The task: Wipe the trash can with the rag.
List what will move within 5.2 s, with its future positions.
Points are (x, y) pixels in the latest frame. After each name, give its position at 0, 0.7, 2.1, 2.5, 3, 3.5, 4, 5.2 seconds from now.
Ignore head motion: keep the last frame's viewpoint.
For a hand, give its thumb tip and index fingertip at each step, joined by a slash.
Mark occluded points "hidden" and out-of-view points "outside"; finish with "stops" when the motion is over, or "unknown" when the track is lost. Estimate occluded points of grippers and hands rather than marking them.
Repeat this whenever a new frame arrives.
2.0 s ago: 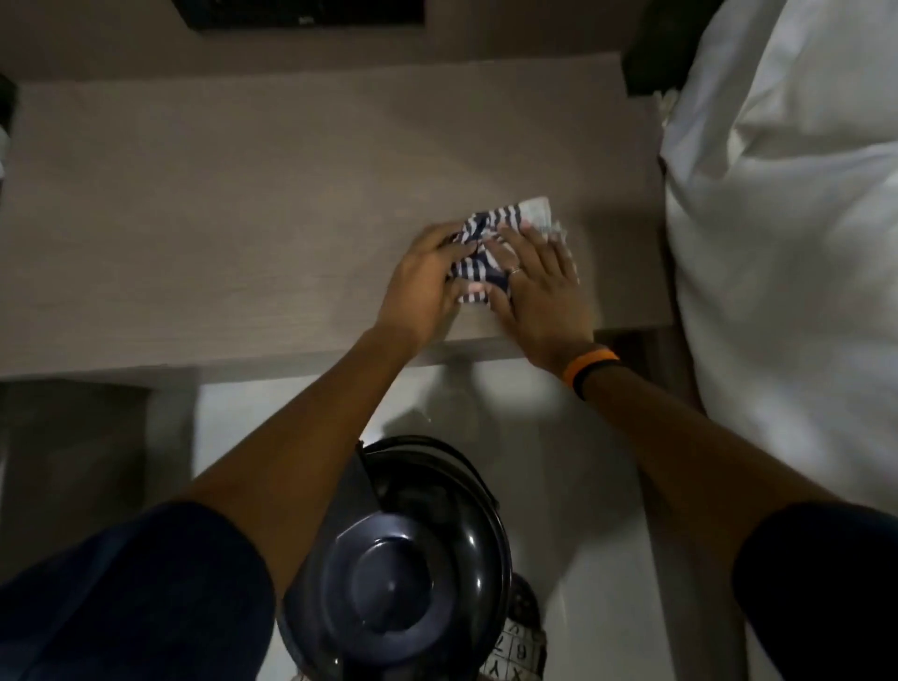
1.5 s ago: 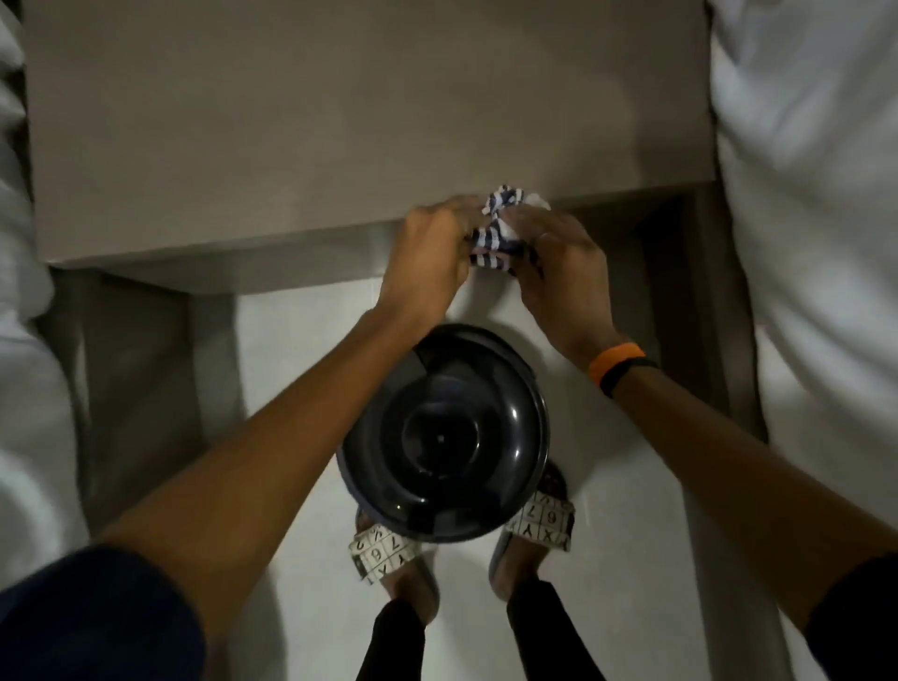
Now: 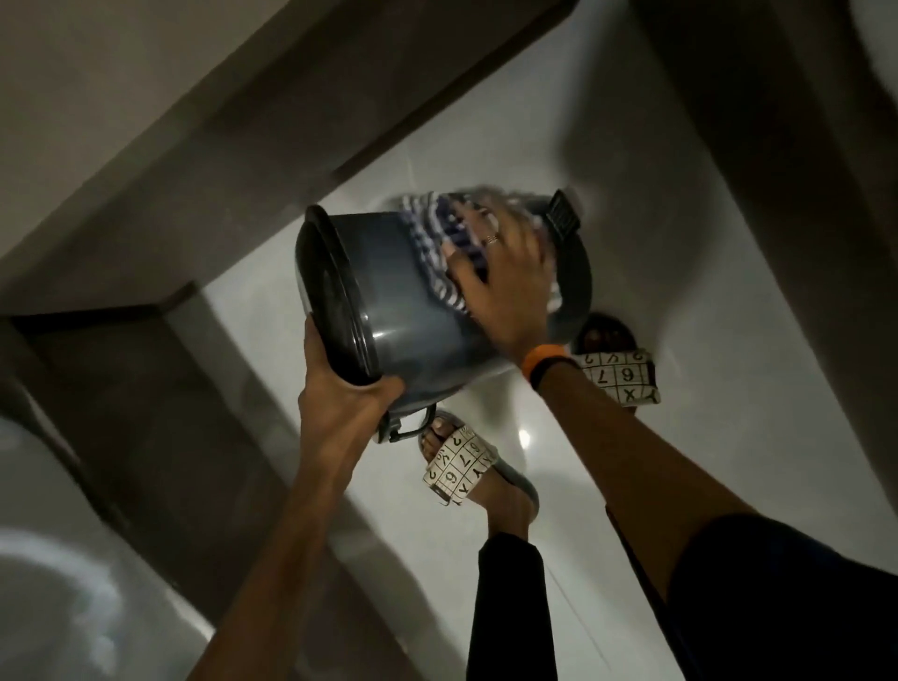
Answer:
navy and white striped rag: (470, 250) (552, 295) (537, 279) (512, 317) (457, 317) (457, 336) (456, 342) (526, 259)
gray pedal trash can with black lid: (428, 302) (459, 347) (431, 287) (418, 318) (417, 330) (416, 347) (419, 375) (434, 314)
left hand: (398, 384)/(330, 302) (490, 453)/(388, 389) (459, 306)/(398, 236) (452, 350)/(344, 318) (462, 423)/(333, 321) (456, 472)/(346, 388) (454, 412)/(365, 359) (502, 446)/(427, 311)
right hand: (452, 248)/(466, 210) (544, 303)/(548, 268) (546, 269)/(545, 240) (511, 318)/(528, 278) (427, 314)/(418, 282) (450, 331)/(430, 299) (449, 379)/(433, 337) (536, 249)/(532, 239)

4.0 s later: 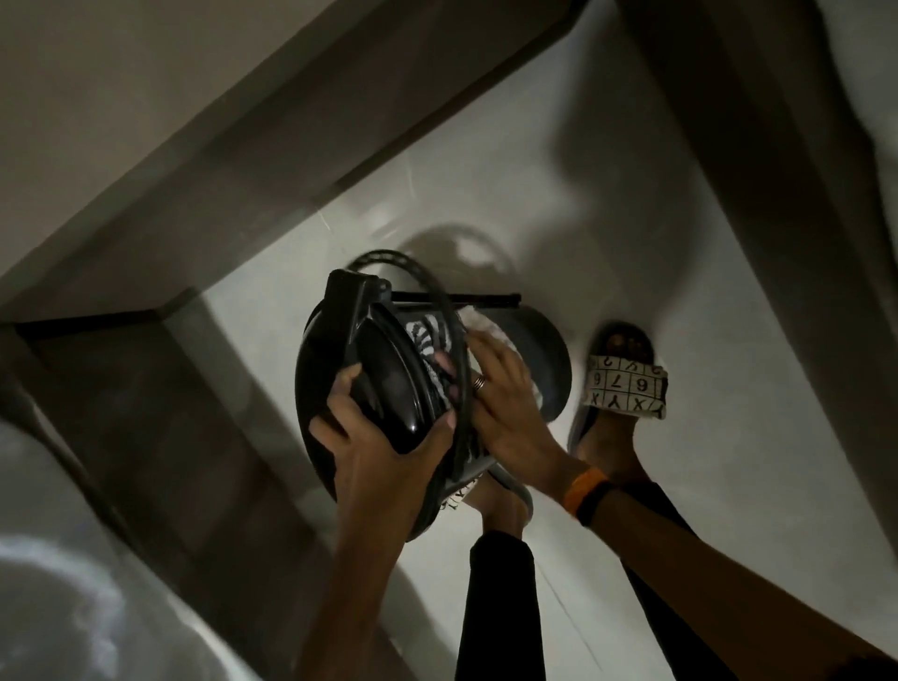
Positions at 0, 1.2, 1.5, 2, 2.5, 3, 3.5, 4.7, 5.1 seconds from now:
navy and white striped rag: (456, 354) (523, 271) (473, 282) (492, 282) (527, 248) (500, 306) (519, 295) (604, 283) (549, 292)
gray pedal trash can with black lid: (421, 386) (437, 328) (431, 292) (434, 283) (440, 279) (484, 366) (482, 350) (501, 350) (487, 350)
left hand: (454, 422)/(368, 370) (500, 455)/(429, 325) (468, 327)/(366, 241) (485, 357)/(377, 249) (506, 392)/(435, 282) (451, 341)/(381, 275) (472, 382)/(441, 294) (511, 442)/(445, 326) (483, 376)/(401, 282)
right hand: (449, 389)/(433, 348) (533, 262)/(530, 252) (481, 294)/(472, 252) (486, 309)/(486, 259) (530, 243)/(528, 217) (506, 311)/(502, 284) (520, 306)/(515, 277) (594, 297)/(609, 271) (542, 309)/(546, 281)

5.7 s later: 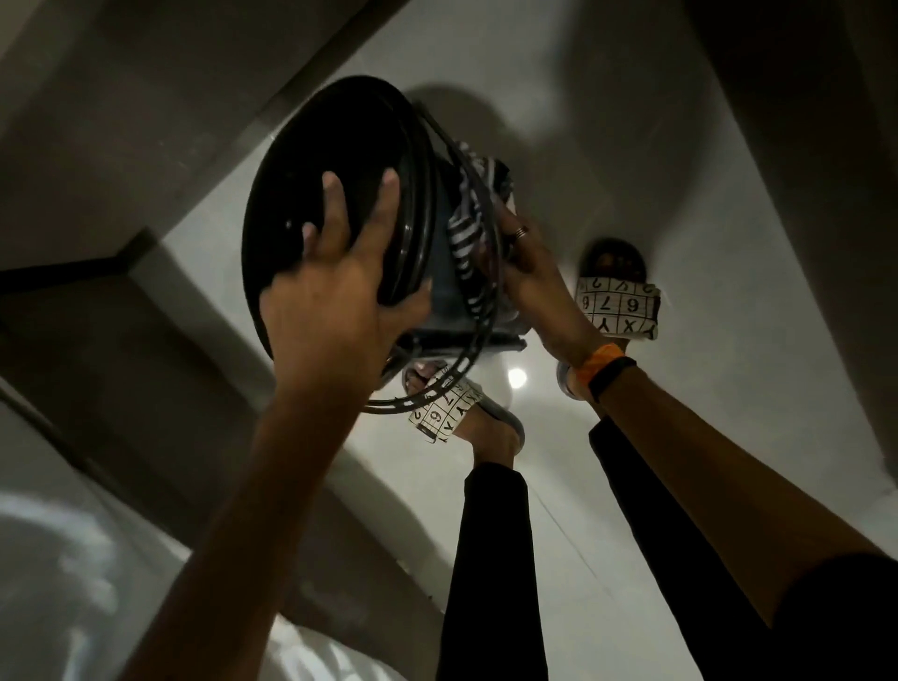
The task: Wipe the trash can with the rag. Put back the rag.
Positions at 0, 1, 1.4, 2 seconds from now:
navy and white striped rag: (477, 227) (559, 222) (639, 321) outside
gray pedal trash can with black lid: (379, 236) (411, 271) (458, 296) (425, 294)
left hand: (426, 272)/(379, 168) (502, 423)/(456, 271) (566, 392)/(545, 277) (424, 147)/outside
right hand: (452, 254)/(463, 202) (558, 245)/(549, 248) (596, 214)/(578, 223) outside

